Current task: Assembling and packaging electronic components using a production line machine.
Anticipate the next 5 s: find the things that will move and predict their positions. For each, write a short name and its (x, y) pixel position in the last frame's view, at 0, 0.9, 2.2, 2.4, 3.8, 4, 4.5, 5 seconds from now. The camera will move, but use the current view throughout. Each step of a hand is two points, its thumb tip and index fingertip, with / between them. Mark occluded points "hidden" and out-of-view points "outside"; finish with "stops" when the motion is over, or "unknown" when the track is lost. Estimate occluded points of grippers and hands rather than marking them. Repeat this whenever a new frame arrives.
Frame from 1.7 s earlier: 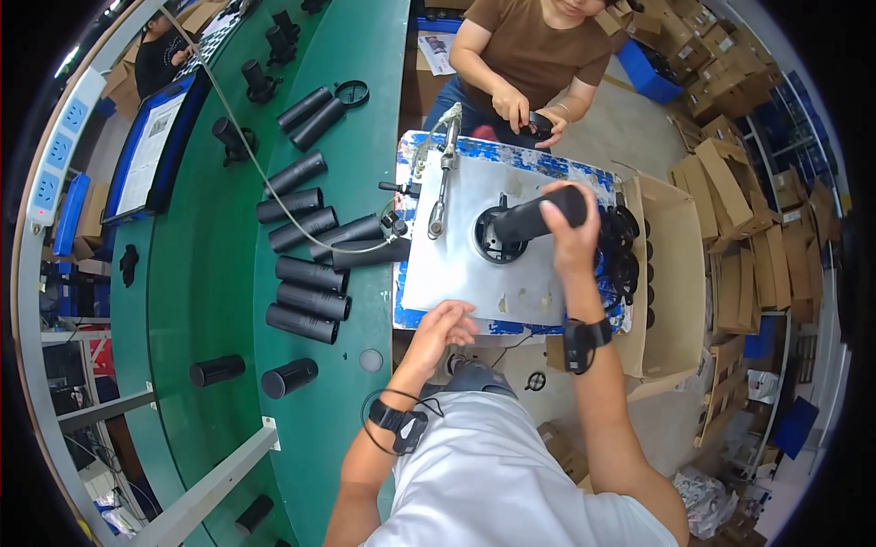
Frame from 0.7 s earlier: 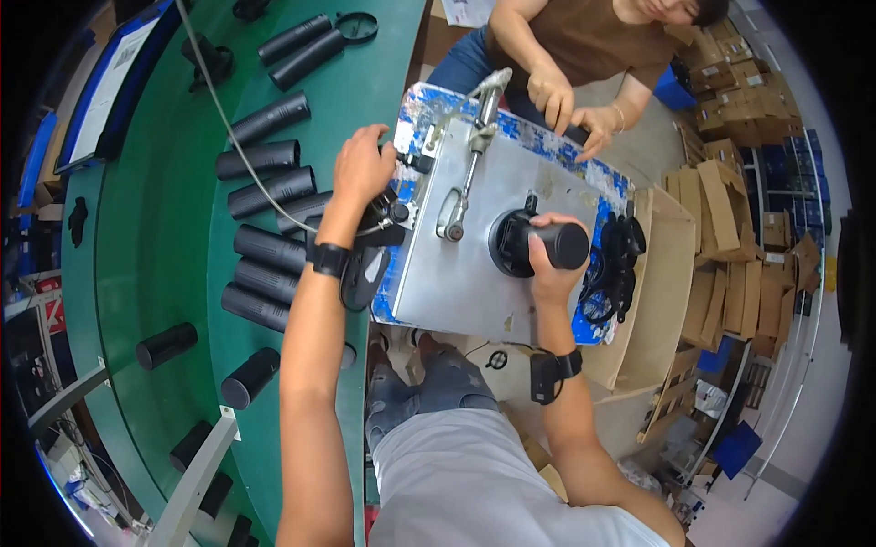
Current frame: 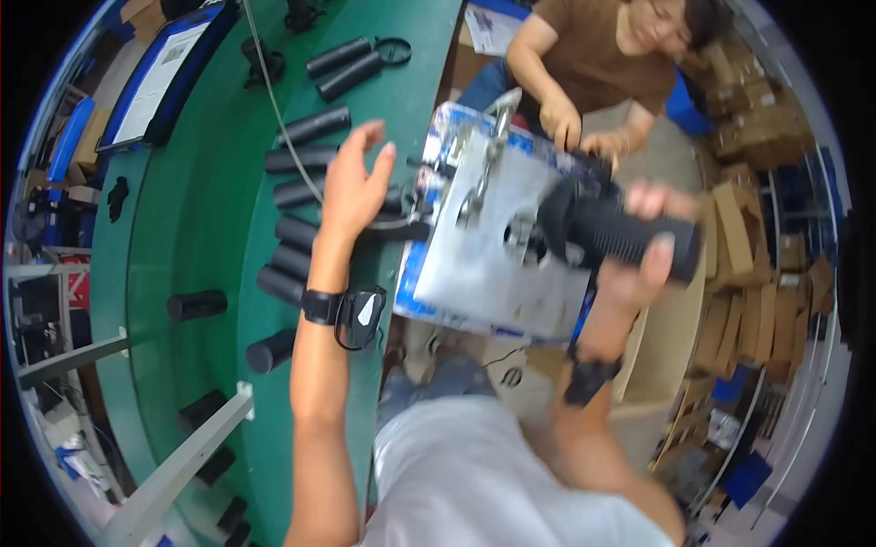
black cylindrical tube housing: (627, 235) (216, 230) (238, 139) stops
black cylindrical tube housing: (271, 351) (271, 351) (450, 295) (480, 339) (507, 273) (507, 273) (541, 303) (575, 307)
left hand: (394, 156)/(383, 133) (209, 222)/(178, 220) (420, 356)/(411, 306) (418, 353)/(442, 339) (495, 294)/(509, 254) (498, 298)/(506, 258) (548, 321)/(538, 263) (531, 321)/(531, 274)
right hand: (614, 233)/(627, 187) (436, 324)/(433, 294) (463, 304)/(444, 267) (531, 362)/(505, 303) (537, 232)/(545, 224) (542, 228)/(547, 222) (577, 292)/(572, 247) (616, 342)/(632, 286)

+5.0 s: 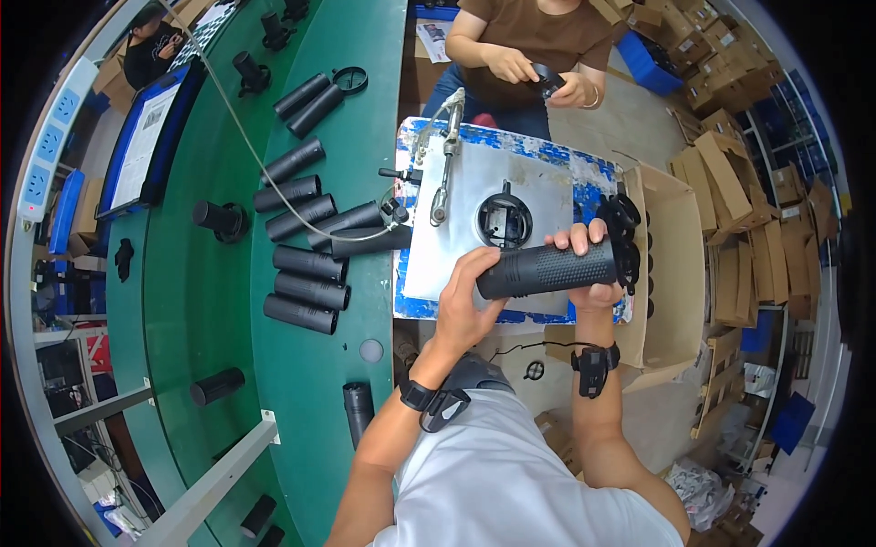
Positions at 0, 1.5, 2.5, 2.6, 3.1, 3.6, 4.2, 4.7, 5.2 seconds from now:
black cylindrical tube housing: (546, 269) (524, 208) (524, 211) (525, 212) (510, 161) (209, 277) (207, 264) stops
left hand: (514, 296)/(500, 250) (427, 257)/(434, 252) (396, 166)/(390, 178) (397, 168)/(391, 179) (350, 202)/(338, 165) (225, 263)/(198, 269) (280, 296)/(261, 281) (405, 306)/(403, 290) (411, 305)/(409, 290)
right hand: (596, 294)/(601, 239) (507, 220)/(519, 195) (509, 207)/(530, 192) (509, 207)/(530, 192) (530, 181)/(541, 113) (361, 337)/(344, 294) (442, 357)/(439, 339) (463, 352)/(460, 338) (474, 347)/(472, 334)

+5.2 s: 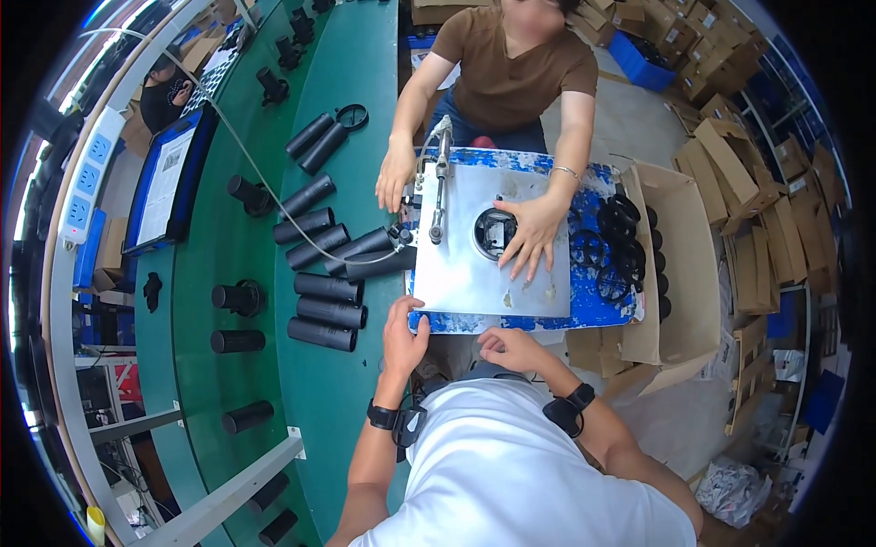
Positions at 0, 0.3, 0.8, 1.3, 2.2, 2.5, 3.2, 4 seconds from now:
black cylindrical tube housing: (238, 341) (238, 341) (238, 341) (238, 341) (455, 263) (514, 257) (503, 224) (498, 216)
left hand: (421, 319)/(418, 306) (435, 307)/(437, 296) (505, 265)/(496, 254) (392, 251)/(383, 242) (415, 308)/(403, 272) (444, 284)/(482, 292) (448, 289)/(455, 284) (394, 209)/(389, 208)
right hand: (485, 356)/(483, 344) (497, 341)/(496, 337) (512, 228)/(523, 219) (546, 234)/(559, 233) (465, 256)/(453, 231) (545, 258)/(534, 214) (496, 225)/(514, 212) (501, 232)/(513, 207)

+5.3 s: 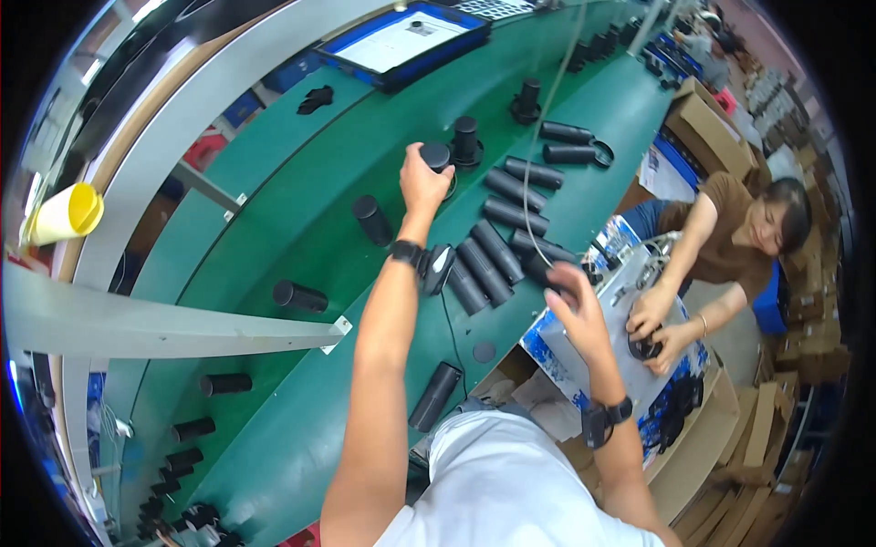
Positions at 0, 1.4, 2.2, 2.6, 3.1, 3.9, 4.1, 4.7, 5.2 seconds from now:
black cylindrical tube housing: (434, 164) (547, 173) stops
black cylindrical tube housing: (371, 219) (615, 350) (620, 409) (581, 404) (578, 402) (567, 406) stops
left hand: (454, 173)/(425, 149) (593, 376)/(600, 343) (601, 437)/(616, 395) (582, 435)/(598, 390) (579, 431)/(590, 389) (572, 432)/(582, 392) (571, 432)/(580, 392) (580, 426)/(582, 382) (576, 427)/(578, 384)
right hand: (547, 297)/(557, 265) (639, 344)/(623, 323) (638, 404)/(636, 392) (602, 399)/(602, 387) (599, 394)/(597, 382) (594, 396)/(593, 385) (590, 396)/(591, 384) (602, 392)/(599, 384) (597, 395)/(597, 382)

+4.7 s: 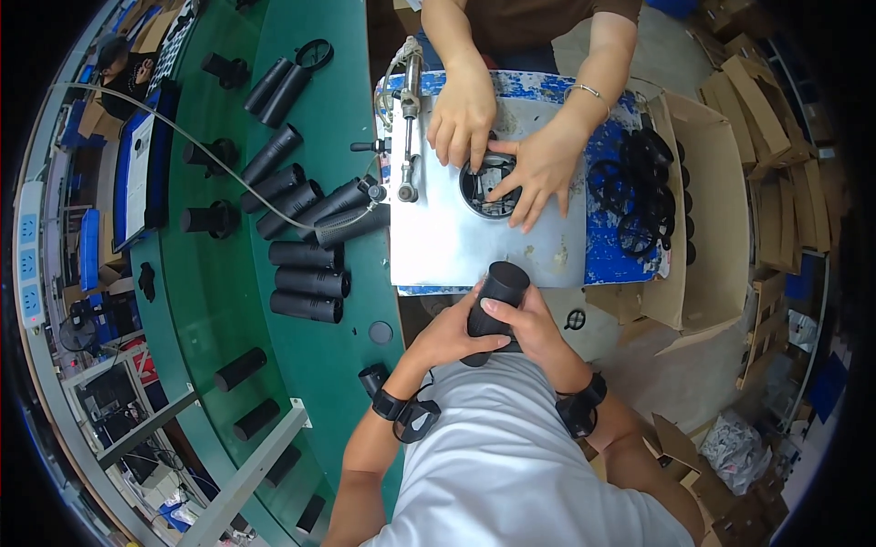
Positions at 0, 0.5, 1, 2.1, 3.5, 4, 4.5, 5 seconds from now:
black cylindrical tube housing: (493, 312) (493, 312) (494, 310) (492, 304) (497, 295) (496, 293) (490, 226) (490, 226)
left hand: (507, 345)/(484, 280) (505, 345)/(485, 282) (505, 342)/(485, 280) (505, 335)/(497, 299) (509, 331)/(500, 295) (509, 330)/(497, 287) (480, 253)/(486, 207) (495, 250)/(486, 206)
right hand: (489, 303)/(486, 286) (488, 306)/(485, 282) (487, 302)/(483, 280) (486, 299)/(480, 283) (488, 294)/(484, 278) (487, 296)/(482, 279) (510, 169)/(532, 150) (517, 159)/(519, 148)

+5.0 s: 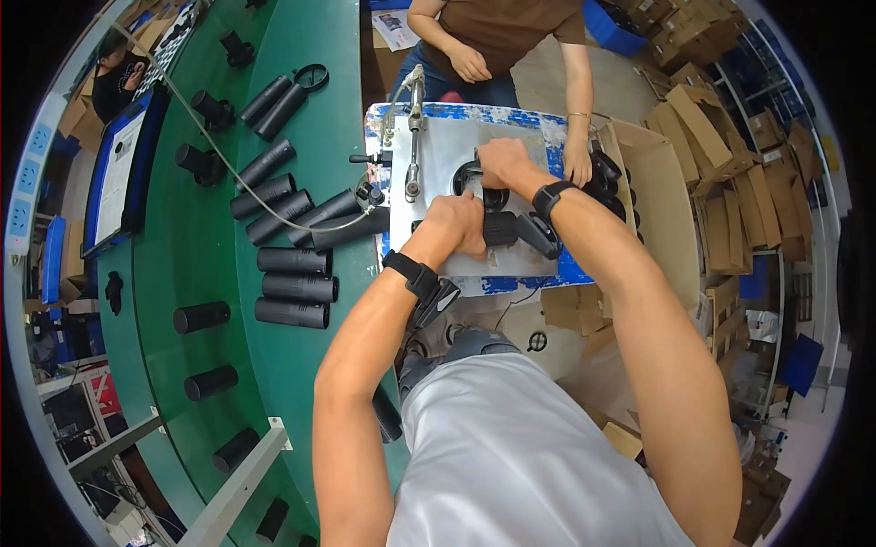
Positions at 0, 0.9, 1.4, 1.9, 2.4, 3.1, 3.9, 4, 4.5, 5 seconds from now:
black cylindrical tube housing: (475, 230) (547, 245) (537, 192) (503, 179) (495, 182) (495, 180) (495, 175) (563, 141) (235, 344) (207, 356)
left hand: (478, 253)/(467, 217) (516, 286)/(510, 244) (481, 240)/(496, 246) (459, 245)/(464, 241) (460, 253)/(466, 248) (351, 156)/(352, 150) (357, 171)/(354, 164) (334, 175)/(327, 160) (246, 334)/(219, 337) (201, 338)/(183, 359)
right hand: (492, 178)/(493, 170) (597, 252)/(578, 199) (569, 194)/(569, 155) (484, 169)/(514, 154) (478, 178)/(496, 158) (481, 185)/(493, 158) (497, 172)/(505, 149) (543, 142)/(548, 114) (393, 317)/(370, 276) (430, 296)/(420, 277)

